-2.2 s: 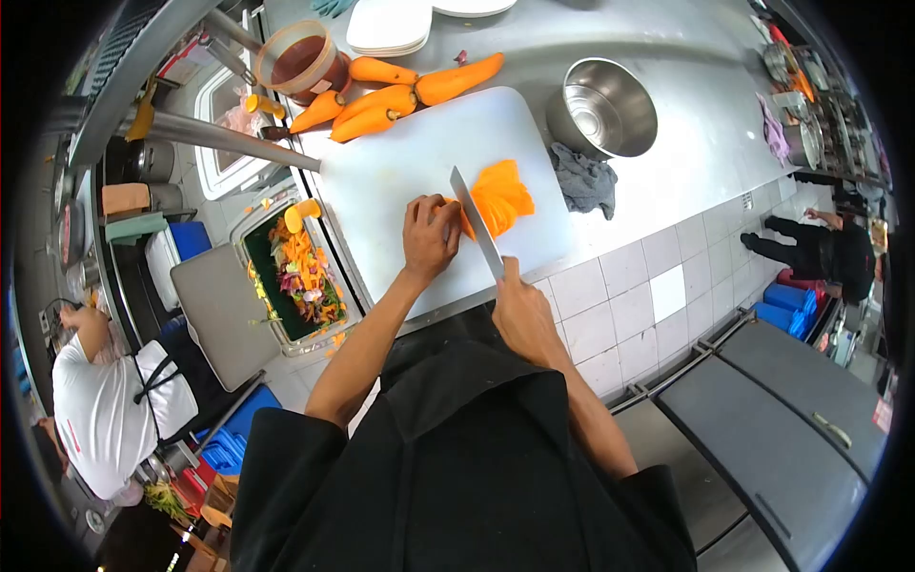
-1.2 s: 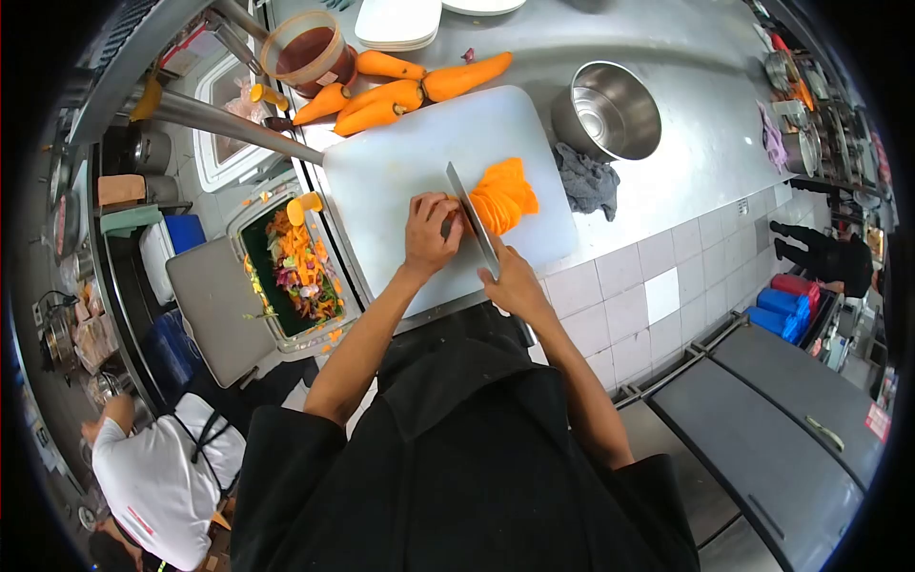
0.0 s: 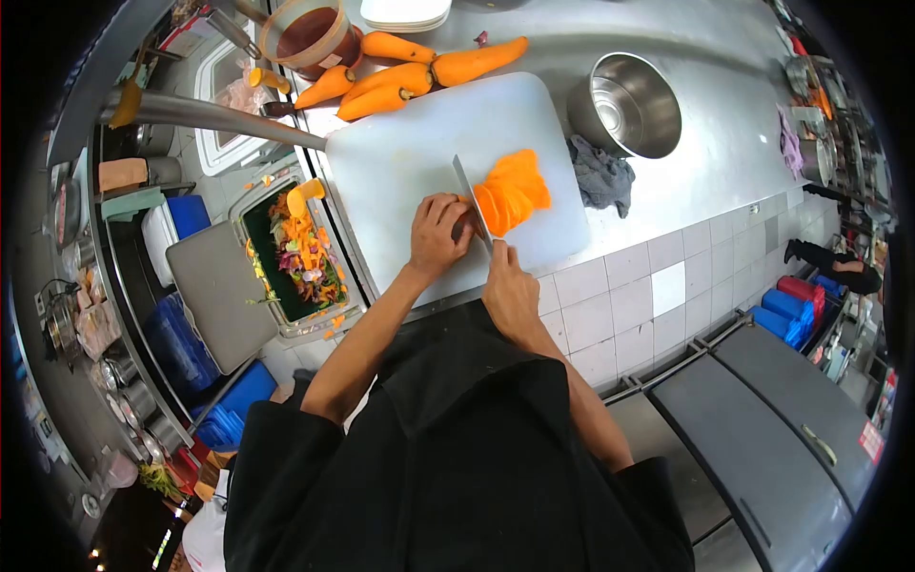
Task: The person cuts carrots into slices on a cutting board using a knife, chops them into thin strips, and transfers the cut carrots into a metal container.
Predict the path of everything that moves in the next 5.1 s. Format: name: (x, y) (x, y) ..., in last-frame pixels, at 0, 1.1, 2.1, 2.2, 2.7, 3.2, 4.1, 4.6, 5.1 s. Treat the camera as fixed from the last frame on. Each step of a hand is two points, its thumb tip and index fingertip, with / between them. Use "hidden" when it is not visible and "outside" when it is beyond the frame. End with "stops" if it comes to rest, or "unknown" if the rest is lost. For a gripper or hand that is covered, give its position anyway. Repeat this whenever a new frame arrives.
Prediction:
steel cleaver knife: (476, 212) (493, 240) (490, 238) (485, 232) (475, 220) (484, 230) (471, 219) (479, 224) (490, 248)
right hand: (495, 275)/(497, 250) (516, 304)/(520, 282) (509, 299)/(517, 284) (505, 290)/(512, 277) (494, 272)/(496, 231) (511, 303)/(512, 279) (488, 268)/(487, 230) (505, 283)/(508, 264) (514, 315)/(519, 295)

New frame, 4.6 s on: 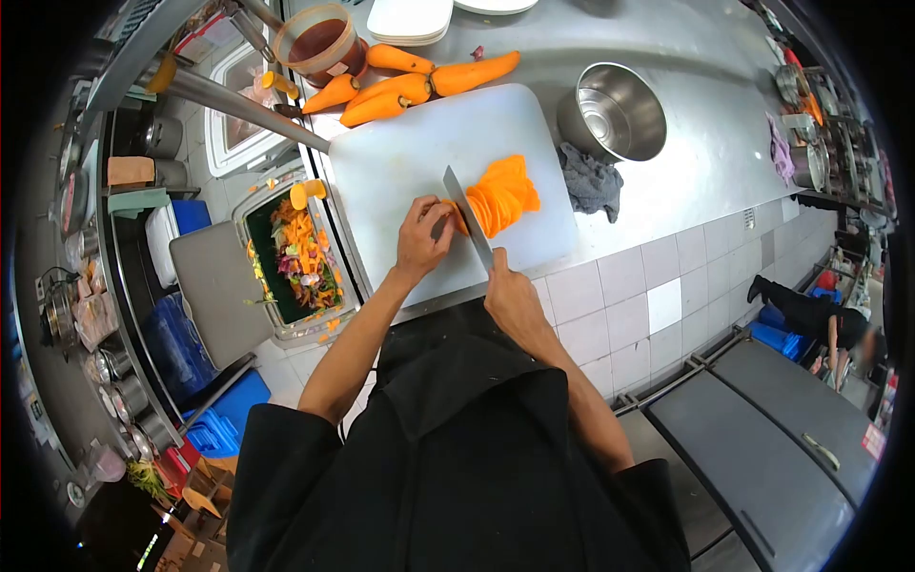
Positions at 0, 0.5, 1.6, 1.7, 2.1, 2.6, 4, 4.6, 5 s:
steel cleaver knife: (470, 223) (480, 245) (470, 237) (463, 225) (462, 221) (462, 223) (476, 242) (459, 226) (454, 224)
right hand: (496, 281)/(499, 262) (504, 311)/(508, 290) (497, 301)/(498, 281) (488, 289)/(488, 269) (487, 243)/(496, 240) (485, 241)/(495, 234) (495, 294)/(503, 283) (477, 277)/(485, 268) (466, 258)/(470, 221)

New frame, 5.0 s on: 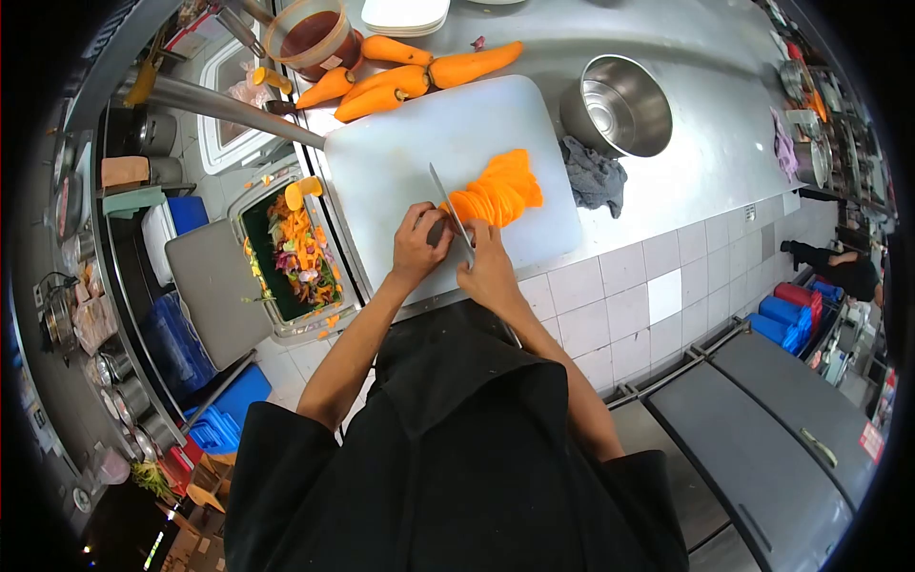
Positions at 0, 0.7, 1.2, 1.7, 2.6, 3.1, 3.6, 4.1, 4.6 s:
left hand: (447, 224)/(444, 210) (445, 219)/(443, 204) (435, 219)/(434, 207) (430, 215)/(434, 204) stops
right hand: (467, 256)/(471, 219) (490, 291)/(496, 279) (475, 279)/(475, 256) (468, 264)/(471, 226) (489, 289)/(495, 275) (468, 269)/(471, 236) (477, 273)/(480, 250) (489, 283)/(494, 265) (476, 276)/(481, 260)

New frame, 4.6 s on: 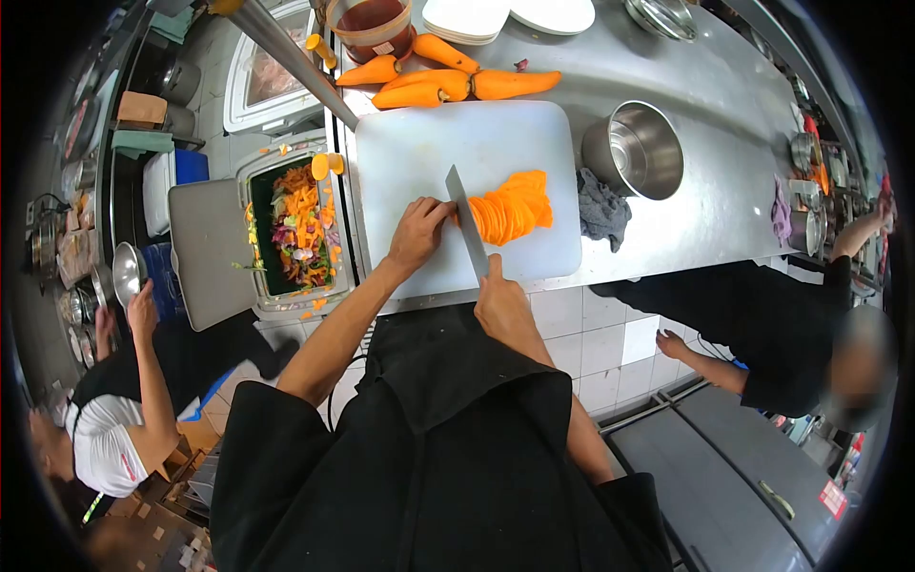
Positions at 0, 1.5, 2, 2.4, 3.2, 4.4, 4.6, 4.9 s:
steel cleaver knife: (470, 227) (466, 225) (546, 232) (468, 140) (445, 141) stops
left hand: (443, 214)/(453, 203) (450, 213)/(454, 208) (466, 220)/(460, 194) (511, 243)/(498, 190) (540, 226)/(543, 164) (535, 218)/(537, 181) (529, 223)/(529, 185) (531, 222)/(537, 185)
right hand: (482, 280)/(489, 266) (480, 282)/(491, 265) (555, 288)/(555, 279) (525, 163)/(500, 143) (541, 226)/(545, 230) (546, 194)/(548, 188) stops

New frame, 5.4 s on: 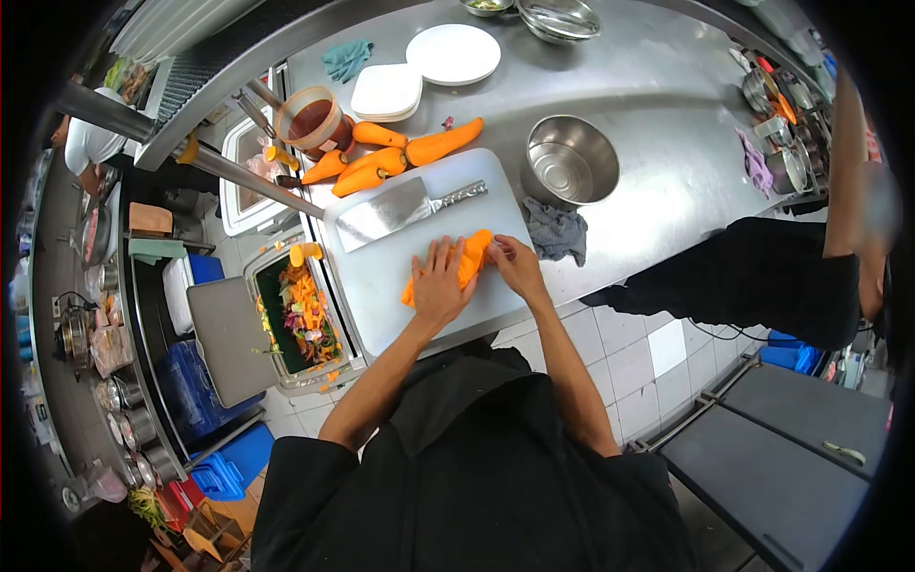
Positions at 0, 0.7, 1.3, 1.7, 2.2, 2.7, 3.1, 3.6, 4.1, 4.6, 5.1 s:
steel cleaver knife: (397, 212) (397, 212) (397, 212) (397, 212) (397, 212) (397, 212) (397, 212) (397, 212) (397, 212) (408, 208) (508, 230)
sliced carrot: (460, 262) (452, 264) (447, 267) (446, 267) (448, 265) (447, 269) (441, 268) (443, 272) (437, 276) (419, 284) (424, 282)
left hand: (474, 273)/(460, 234) (476, 261)/(466, 234) (475, 259)/(463, 238) (474, 263)/(462, 237) (472, 265)/(464, 229) (470, 273)/(473, 233) (464, 282)/(465, 236) (458, 290)/(431, 249) (448, 298)/(422, 256) (470, 273)/(455, 243) (481, 269)/(462, 240)
right hand: (492, 244)/(495, 236) (485, 243)/(489, 233) (483, 246)/(485, 236) (480, 236)/(477, 228) (476, 228)/(470, 215) (484, 248)/(484, 236) (480, 247)/(478, 240) (480, 242)/(481, 232) (473, 233)/(472, 216) (452, 203)/(439, 187) (530, 261)/(538, 262)

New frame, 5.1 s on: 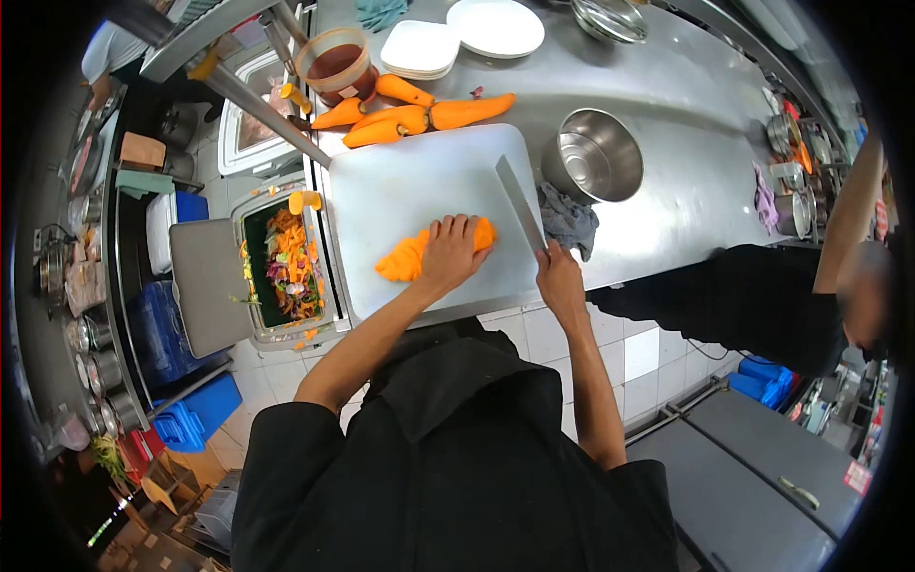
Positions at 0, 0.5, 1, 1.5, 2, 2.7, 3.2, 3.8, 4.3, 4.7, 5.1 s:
steel cleaver knife: (523, 212) (525, 212) (524, 213) (518, 210) (510, 253) (502, 246) (501, 249) (497, 245) (493, 240) (492, 235) (491, 243)
sliced carrot: (427, 250) (446, 245) (446, 244) (431, 244) (431, 247) (425, 247) (421, 245) (420, 245) stops
left hand: (488, 246)/(474, 214) (461, 270)/(437, 216) (436, 282)/(438, 223) (491, 234)/(491, 225) (491, 235)/(493, 224) (488, 232)/(491, 222) (484, 236)/(487, 221) (480, 231)/(483, 220) (474, 236)/(482, 222) stops
right hand: (541, 247)/(548, 250) (540, 249)/(546, 250) (540, 249)/(547, 248) (535, 252)/(540, 235) (525, 315)/(526, 291) (518, 301)/(520, 285) (516, 304)/(518, 286) (514, 305)/(515, 289) (508, 298)/(511, 283) stops

